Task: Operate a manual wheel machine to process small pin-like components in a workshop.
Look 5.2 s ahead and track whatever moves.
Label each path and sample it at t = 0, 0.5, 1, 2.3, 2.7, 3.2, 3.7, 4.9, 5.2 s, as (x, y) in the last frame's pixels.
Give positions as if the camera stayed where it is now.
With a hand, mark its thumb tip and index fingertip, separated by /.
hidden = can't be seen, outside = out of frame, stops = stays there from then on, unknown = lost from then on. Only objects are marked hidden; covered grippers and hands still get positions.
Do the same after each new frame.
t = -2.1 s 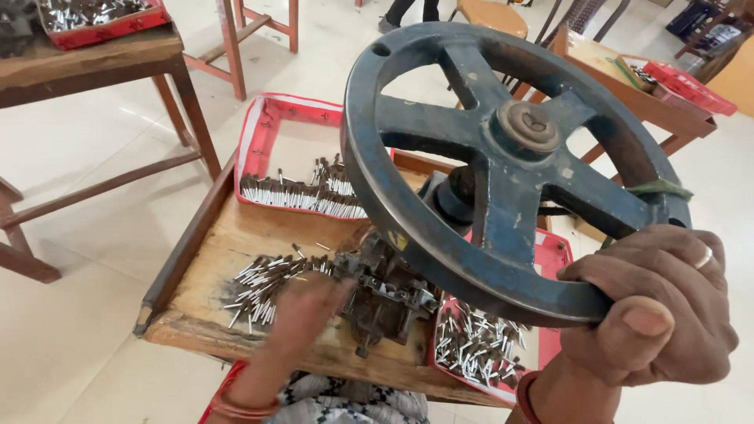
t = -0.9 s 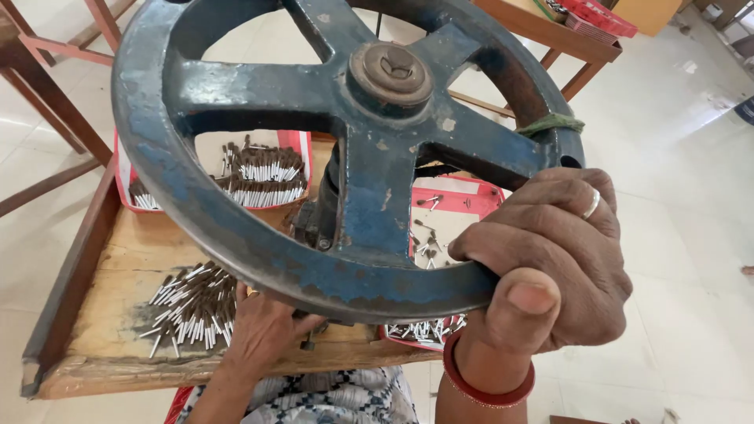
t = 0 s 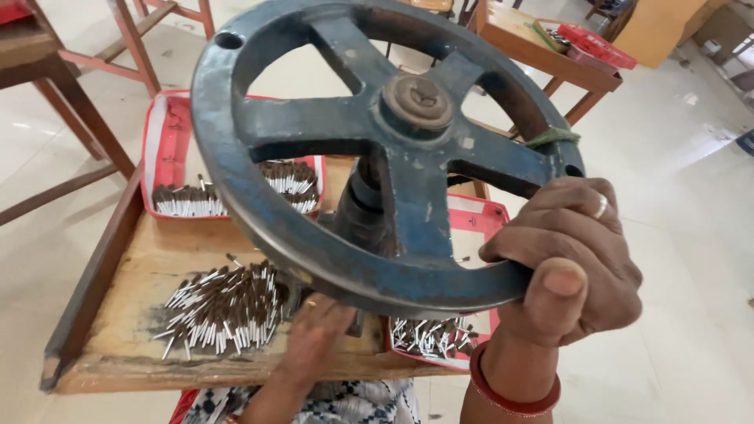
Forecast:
blue spoked metal handwheel: (415, 110) (418, 110) (430, 132) (438, 119) (471, 125) (456, 125) (439, 115) (444, 92) (426, 90)
small silver pin with brown tip: hidden (279, 303) (281, 335) hidden hidden hidden hidden hidden hidden
small silver pin with brown tip: hidden hidden hidden (232, 300) (352, 284) (355, 280) (349, 281) hidden hidden
left hand: (340, 311)/(360, 291) (279, 310)/(281, 301) (272, 346)/(274, 333) (225, 312)/(220, 301) (351, 292)/(343, 288) (352, 332)/(350, 283) (348, 317)/(344, 283) (181, 293)/(183, 293) (229, 301)/(231, 292)
right hand: (568, 263)/(496, 246) (550, 277)/(485, 244) (545, 280)/(490, 255) (519, 280)/(487, 233) (531, 283)/(489, 235) (528, 289)/(483, 238) (484, 277)/(473, 234) (520, 179)/(544, 196) (624, 200)/(543, 198)

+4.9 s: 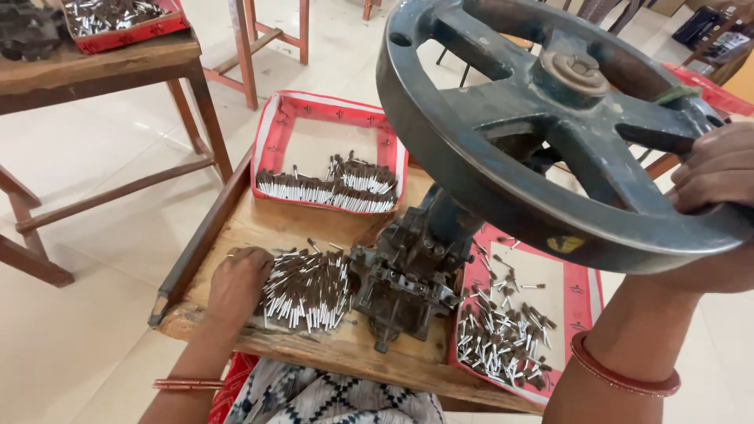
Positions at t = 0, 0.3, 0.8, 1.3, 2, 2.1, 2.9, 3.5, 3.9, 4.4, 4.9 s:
blue spoked metal handwheel: (570, 79) (556, 72) (558, 71) (574, 61) (576, 57) (558, 75) (559, 65) (562, 67) (569, 73) (548, 89) (553, 81)
small silver pin with brown tip: hidden (312, 263) (362, 265) (409, 267) (452, 298) hidden hidden hidden hidden hidden hidden
small silver pin with brown tip: hidden hidden hidden hidden hidden hidden (258, 240) (258, 240) (258, 240) (258, 240) (291, 254)
left hand: (262, 260)/(263, 261) (306, 272)/(309, 265) (409, 299)/(398, 267) (404, 303)/(404, 269) (425, 320)/(438, 300) (398, 309)/(386, 307) (404, 280)/(400, 271) (401, 317)/(403, 273) (397, 300)/(409, 267) (449, 336)/(432, 330) (290, 261)/(288, 252)
right hand: (650, 168)/(669, 194) outside/(674, 193) outside/(667, 197) (729, 194)/(624, 220) outside/(700, 195) outside/(677, 196) outside/(671, 202) outside/(667, 202) (412, 117)/(463, 166) (743, 221)/(650, 223) (718, 209)/(646, 204)

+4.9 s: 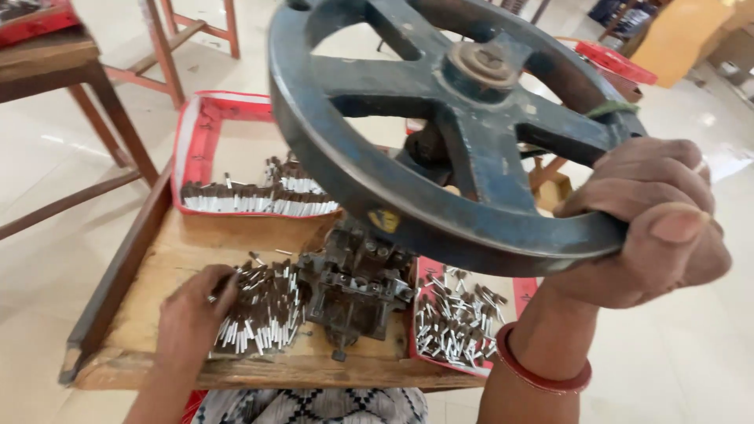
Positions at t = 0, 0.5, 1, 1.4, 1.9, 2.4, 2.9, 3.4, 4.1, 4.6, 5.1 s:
blue spoked metal handwheel: (478, 71) (487, 56) (501, 53) (460, 60) (475, 72) (473, 69) (478, 66) (485, 71) (437, 86) (466, 73) (465, 67)
small silver pin with brown tip: (236, 273) (369, 280) (363, 272) hidden hidden hidden hidden hidden hidden hidden hidden
small silver pin with brown tip: hidden hidden hidden hidden hidden (267, 293) (354, 275) (362, 277) hidden hidden hidden
left hand: (234, 282)/(231, 272) (367, 283)/(355, 277) (368, 315)/(360, 275) (354, 302)/(359, 280) (329, 297)/(309, 312) (265, 303)/(260, 293) (371, 311)/(349, 275) (360, 319)/(355, 275) (354, 304)/(357, 282) (233, 276)/(230, 273) (256, 298)/(253, 283)
right hand: (647, 196)/(580, 192) (661, 198)/(586, 193) (691, 211)/(580, 206) (378, 190)/(416, 192) (651, 209)/(575, 212) (650, 211)/(575, 201) (652, 204)/(558, 192) (655, 211)/(567, 202) (507, 245)/(484, 216) (639, 212)/(574, 201) (623, 216)/(564, 204)

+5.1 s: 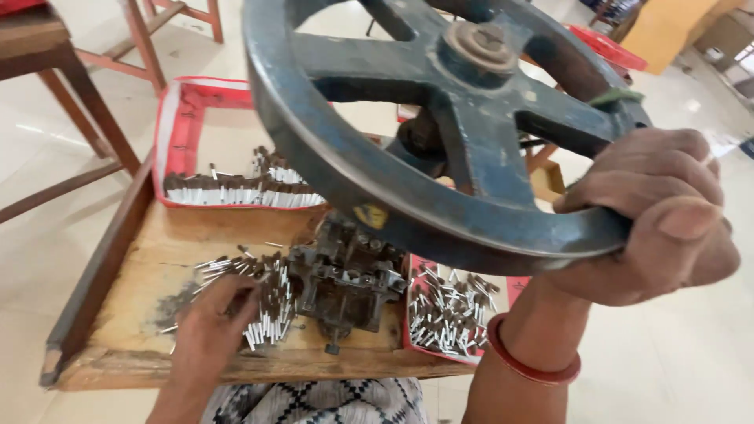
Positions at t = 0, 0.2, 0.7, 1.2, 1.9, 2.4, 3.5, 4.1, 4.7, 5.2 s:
blue spoked metal handwheel: (476, 54) (484, 51) (500, 51) (491, 57) (472, 51) (474, 52) (485, 57) (475, 50) (473, 52) (492, 62)
small silver pin with brown tip: (258, 281) (348, 278) hidden hidden hidden hidden hidden hidden hidden hidden
left hand: (256, 297)/(253, 282) (341, 295)/(343, 280) (366, 313)/(359, 273) (370, 312)/(372, 276) (217, 268)/(213, 273) (338, 295)/(333, 286) (346, 298)/(359, 275) (211, 265)/(216, 268) (340, 293)/(334, 283) (370, 314)/(356, 269)
right hand: (649, 212)/(580, 199) (679, 195)/(589, 190) (711, 206)/(584, 192) (398, 166)/(433, 189) (640, 214)/(573, 194) (658, 209)/(581, 195) (458, 196)/(461, 195) (626, 202)/(586, 208) (655, 203)/(578, 194) (689, 219)/(565, 192)

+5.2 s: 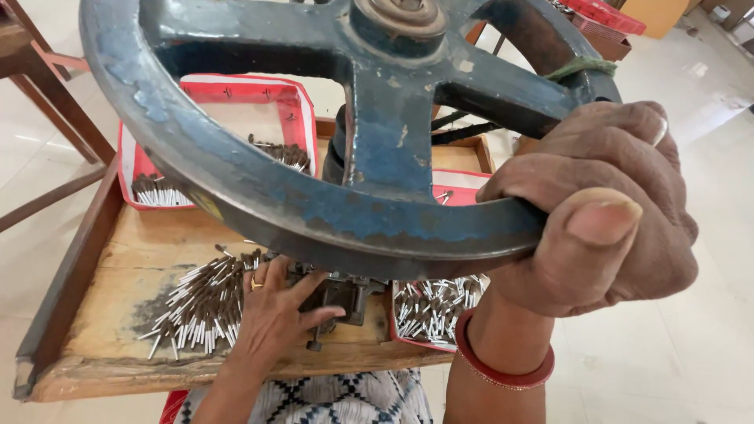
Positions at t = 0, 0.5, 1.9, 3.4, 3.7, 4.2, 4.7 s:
blue spoked metal handwheel: (397, 20) (377, 15) (383, 19) (395, 31) (386, 31) (385, 16) (398, 7)
small silver pin with brown tip: hidden hidden (180, 260) (180, 260) (186, 262) (323, 273) (328, 266)
left hand: (340, 310)/(323, 265) (322, 314)/(324, 277) (315, 286)/(310, 278) (299, 295)/(320, 281) (176, 274)/(173, 273) (325, 280)/(316, 276) (337, 317)/(325, 269)
right hand: (621, 203)/(507, 174) (91, 103)/(246, 187) (603, 187)/(521, 186) (597, 191)/(525, 186) (532, 192)/(510, 190) (592, 181)/(519, 180) (640, 206)/(525, 183)

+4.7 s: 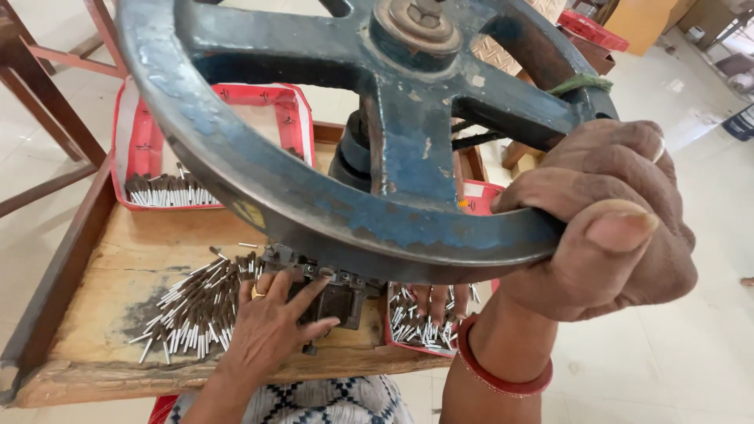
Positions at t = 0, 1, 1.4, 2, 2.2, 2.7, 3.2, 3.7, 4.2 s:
blue spoked metal handwheel: (416, 32) (405, 40) (425, 44) (411, 41) (411, 43) (399, 33) (402, 30) (399, 30) (401, 41)
small silver pin with brown tip: hidden hidden (170, 280) (241, 277) (265, 276) (326, 274) (333, 278) hidden hidden
left hand: (333, 326)/(323, 277) (274, 281)/(259, 297) (163, 288)/(156, 282) (333, 300)/(308, 278) (333, 325)/(315, 278) (328, 318)/(321, 278) (317, 302)/(329, 282) (138, 298)/(138, 295) (157, 293)/(148, 296)
right hand: (644, 227)/(530, 200) (473, 218)/(504, 194) (494, 216)/(526, 199) (620, 213)/(515, 197) (614, 208)/(520, 205) (560, 223)/(481, 230) (594, 213)/(518, 203) (553, 208)/(519, 202) (572, 206)/(527, 210)

